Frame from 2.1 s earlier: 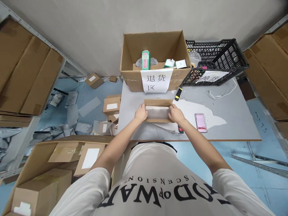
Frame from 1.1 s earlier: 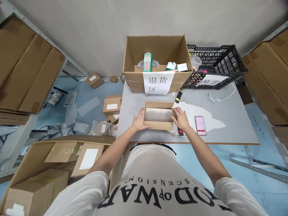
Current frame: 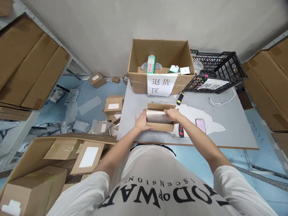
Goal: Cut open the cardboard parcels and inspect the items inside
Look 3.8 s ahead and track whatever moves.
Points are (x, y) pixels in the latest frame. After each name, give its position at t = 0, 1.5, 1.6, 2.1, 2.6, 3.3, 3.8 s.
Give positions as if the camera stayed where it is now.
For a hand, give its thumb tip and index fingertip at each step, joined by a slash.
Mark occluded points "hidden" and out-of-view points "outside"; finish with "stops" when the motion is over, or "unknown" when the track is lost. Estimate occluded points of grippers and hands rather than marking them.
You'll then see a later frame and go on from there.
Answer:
small open cardboard box: (161, 117) hidden hidden (152, 114) stops
tan book with colorful cover: hidden (149, 114) (148, 115) (147, 120) (165, 117) (172, 117) (171, 117)
white foam wrapping sheet: (158, 116) (149, 112) (147, 113) (142, 115) (120, 108) (133, 126) (134, 127)
left hand: (153, 127)/(146, 111) (140, 116)/(143, 114) (137, 117)/(141, 115) (132, 120)/(137, 119) (108, 117)/(108, 116) (129, 123)/(117, 117) (171, 131)/(159, 110)
right hand: (166, 116)/(166, 114) (163, 116)/(158, 111) (161, 119)/(155, 113) (154, 118)/(155, 113) (175, 110)/(170, 110) (183, 111)/(177, 110) (186, 112)/(178, 110)

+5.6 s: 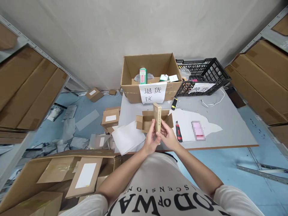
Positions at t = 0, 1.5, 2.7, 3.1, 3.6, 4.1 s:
small open cardboard box: (151, 121) (151, 121) (151, 121) (151, 121) (140, 122) (91, 120)
tan book with colorful cover: (157, 119) (157, 122) (187, 77) hidden hidden hidden
white foam wrapping sheet: (128, 137) (128, 137) (128, 137) (128, 135) (120, 137) (111, 139)
left hand: (160, 137)/(155, 120) (147, 127)/(150, 121) (134, 135)/(132, 136) (134, 139)/(127, 137) unknown
right hand: (157, 133)/(158, 117) (169, 130)/(164, 125) (193, 77)/(192, 76) (188, 100)/(190, 97) (157, 129)/(155, 128) (126, 120)/(124, 121)

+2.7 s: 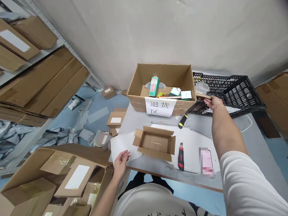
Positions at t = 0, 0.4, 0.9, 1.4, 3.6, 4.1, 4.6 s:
small open cardboard box: (156, 143) (156, 143) (145, 138) (114, 126) hidden hidden hidden
white foam wrapping sheet: (125, 147) (125, 147) (116, 148) (107, 148) hidden hidden hidden
right hand: (211, 97)/(210, 96) (201, 125)/(203, 121) (157, 150)/(156, 147) (126, 132)/(124, 131) outside outside unknown

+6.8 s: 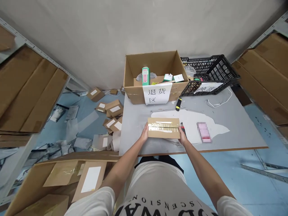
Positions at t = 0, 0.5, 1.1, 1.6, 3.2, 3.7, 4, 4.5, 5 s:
right hand: (179, 126)/(172, 127) (179, 126)/(172, 127) (179, 126)/(171, 126) (174, 140)/(173, 133) (176, 126)/(174, 127) (175, 127)/(172, 123) unknown

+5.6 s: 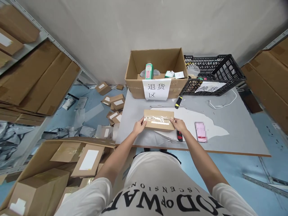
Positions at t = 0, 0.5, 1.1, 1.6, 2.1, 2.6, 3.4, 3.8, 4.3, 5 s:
red and black utility knife: (180, 135) (180, 135) (180, 135) (180, 135) (180, 135) (180, 135) (180, 135) (180, 135) (180, 135) (179, 127)
left hand: (146, 122)/(146, 118) (146, 126)/(143, 119) (145, 126)/(146, 124) (144, 123)/(145, 120) (145, 125)/(145, 122) (146, 135)/(147, 128) (147, 121)/(142, 124) (147, 119)/(145, 123) (143, 118)/(142, 118) unknown
right hand: (170, 120)/(171, 120) (176, 123)/(174, 120) (171, 129)/(170, 126) (173, 123)/(171, 126) (174, 125)/(172, 125) (169, 136)/(171, 126) (173, 122)/(176, 122) (169, 122)/(172, 124) (181, 123)/(182, 122) (179, 134)/(181, 127)

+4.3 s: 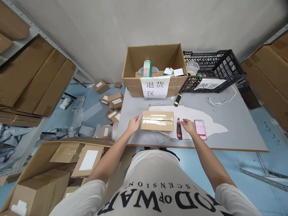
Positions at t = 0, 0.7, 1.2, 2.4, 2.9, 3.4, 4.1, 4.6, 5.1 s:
red and black utility knife: (179, 129) (179, 126) (170, 110) (144, 119) (154, 120) (180, 121) (190, 125) (183, 126) (184, 128)
right hand: (180, 122)/(181, 120) (178, 133)/(181, 125) (177, 116)/(174, 107) (153, 121)/(146, 119) (163, 120)/(155, 120) (193, 121)/(179, 120) (193, 129)/(190, 121) (185, 130)/(184, 122) (186, 131)/(183, 123)

